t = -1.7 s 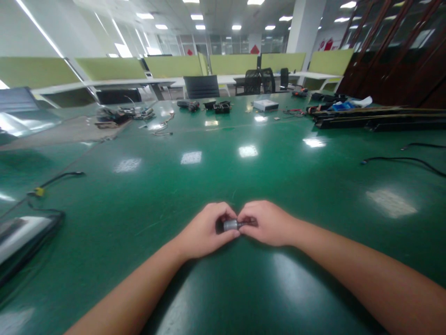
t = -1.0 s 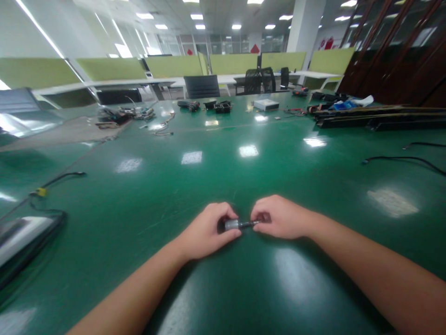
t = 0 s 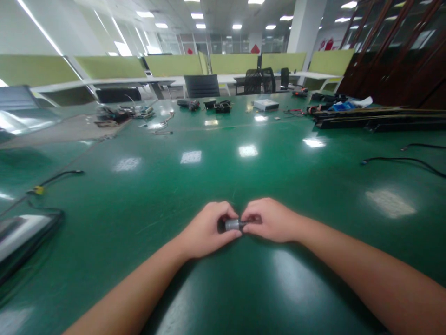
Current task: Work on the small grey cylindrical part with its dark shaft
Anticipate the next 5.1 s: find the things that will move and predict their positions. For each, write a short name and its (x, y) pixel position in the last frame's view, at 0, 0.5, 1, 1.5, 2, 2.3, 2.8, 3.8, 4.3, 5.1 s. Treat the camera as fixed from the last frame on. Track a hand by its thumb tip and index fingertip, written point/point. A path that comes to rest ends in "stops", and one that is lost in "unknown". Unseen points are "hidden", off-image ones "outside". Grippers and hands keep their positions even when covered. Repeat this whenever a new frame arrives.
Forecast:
right hand: (246, 230)/(244, 226) (245, 231)/(243, 228) (249, 230)/(246, 227) (262, 230)/(258, 228) (256, 232)/(253, 229) (242, 231)/(240, 229) (243, 229)/(241, 228) (251, 230)/(250, 228) (266, 230)/(264, 230) (247, 232)/(243, 230)

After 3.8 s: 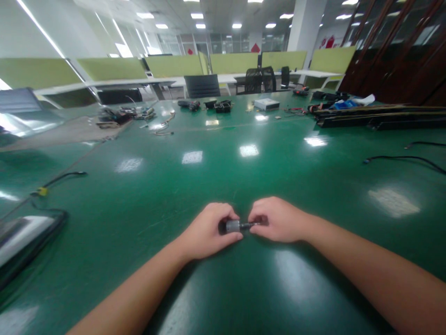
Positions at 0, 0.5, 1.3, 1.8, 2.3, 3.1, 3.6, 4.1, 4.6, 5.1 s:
right hand: (254, 230)/(252, 227) (268, 230)/(266, 230) (249, 232)/(245, 230) (248, 232)/(244, 230) (253, 229)/(249, 228) (263, 230)/(259, 229) (245, 230)/(243, 228) (246, 230)/(244, 228) (250, 230)/(246, 227) (262, 229)/(259, 227)

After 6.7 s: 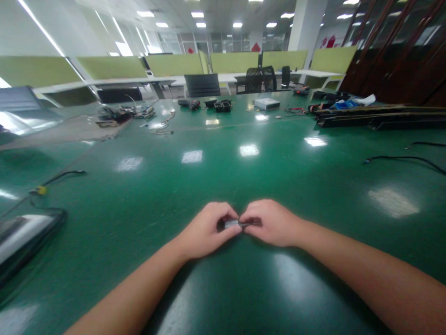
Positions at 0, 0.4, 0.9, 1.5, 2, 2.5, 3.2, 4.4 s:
right hand: (245, 230)/(240, 227) (245, 231)/(239, 227) (262, 229)/(257, 227) (248, 229)/(245, 226) (243, 229)/(240, 226) (248, 230)/(243, 227) (263, 230)/(261, 228) (243, 228)/(242, 225)

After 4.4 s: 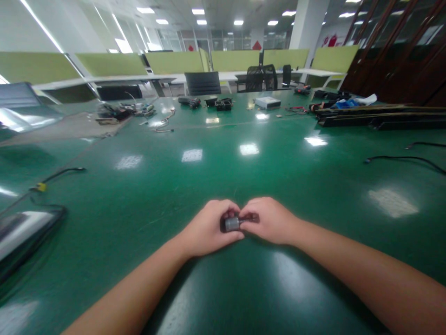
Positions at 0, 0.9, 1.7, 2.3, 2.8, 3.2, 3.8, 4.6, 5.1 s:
left hand: (243, 236)/(240, 218) (240, 234)/(236, 223) (236, 238)/(234, 225) (236, 238)/(234, 225) (240, 234)/(238, 221) (241, 232)/(239, 223) (238, 235)/(235, 224) (237, 238)/(234, 225) (242, 235)/(239, 222)
right hand: (243, 227)/(241, 224) (246, 228)/(242, 224) (260, 228)/(256, 227) (257, 230)/(254, 226) (243, 228)/(241, 226) (244, 228)/(241, 225) (252, 228)/(250, 226) (256, 229)/(255, 225) (242, 229)/(240, 226)

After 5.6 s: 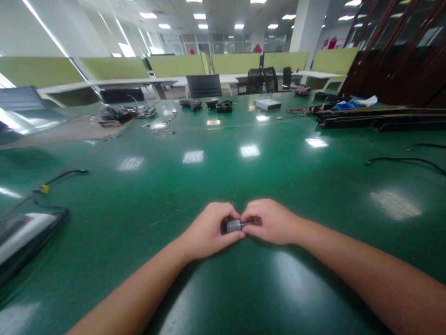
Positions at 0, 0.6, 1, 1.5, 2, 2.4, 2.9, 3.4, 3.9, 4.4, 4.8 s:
right hand: (244, 231)/(242, 228) (251, 231)/(249, 228) (259, 232)/(258, 229) (261, 231)/(258, 228) (244, 230)/(242, 227) (247, 231)/(244, 228) (245, 232)/(243, 229) (253, 231)/(250, 229) (267, 232)/(264, 231) (261, 234)/(257, 232) (243, 231)/(241, 228)

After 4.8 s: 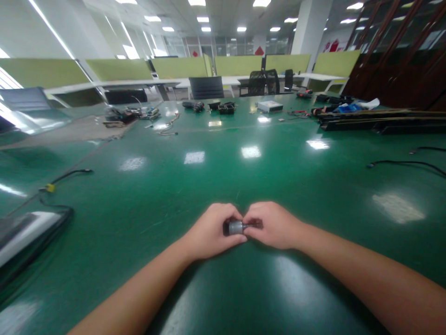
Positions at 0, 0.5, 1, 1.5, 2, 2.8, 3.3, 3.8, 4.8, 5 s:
right hand: (245, 232)/(243, 229) (246, 234)/(244, 232) (246, 235)/(244, 232) (255, 234)/(253, 232) (264, 233)/(262, 230) (246, 232)/(244, 229) (246, 233)/(243, 230) (258, 233)/(256, 230) (248, 234)/(245, 231) (248, 233)/(245, 231)

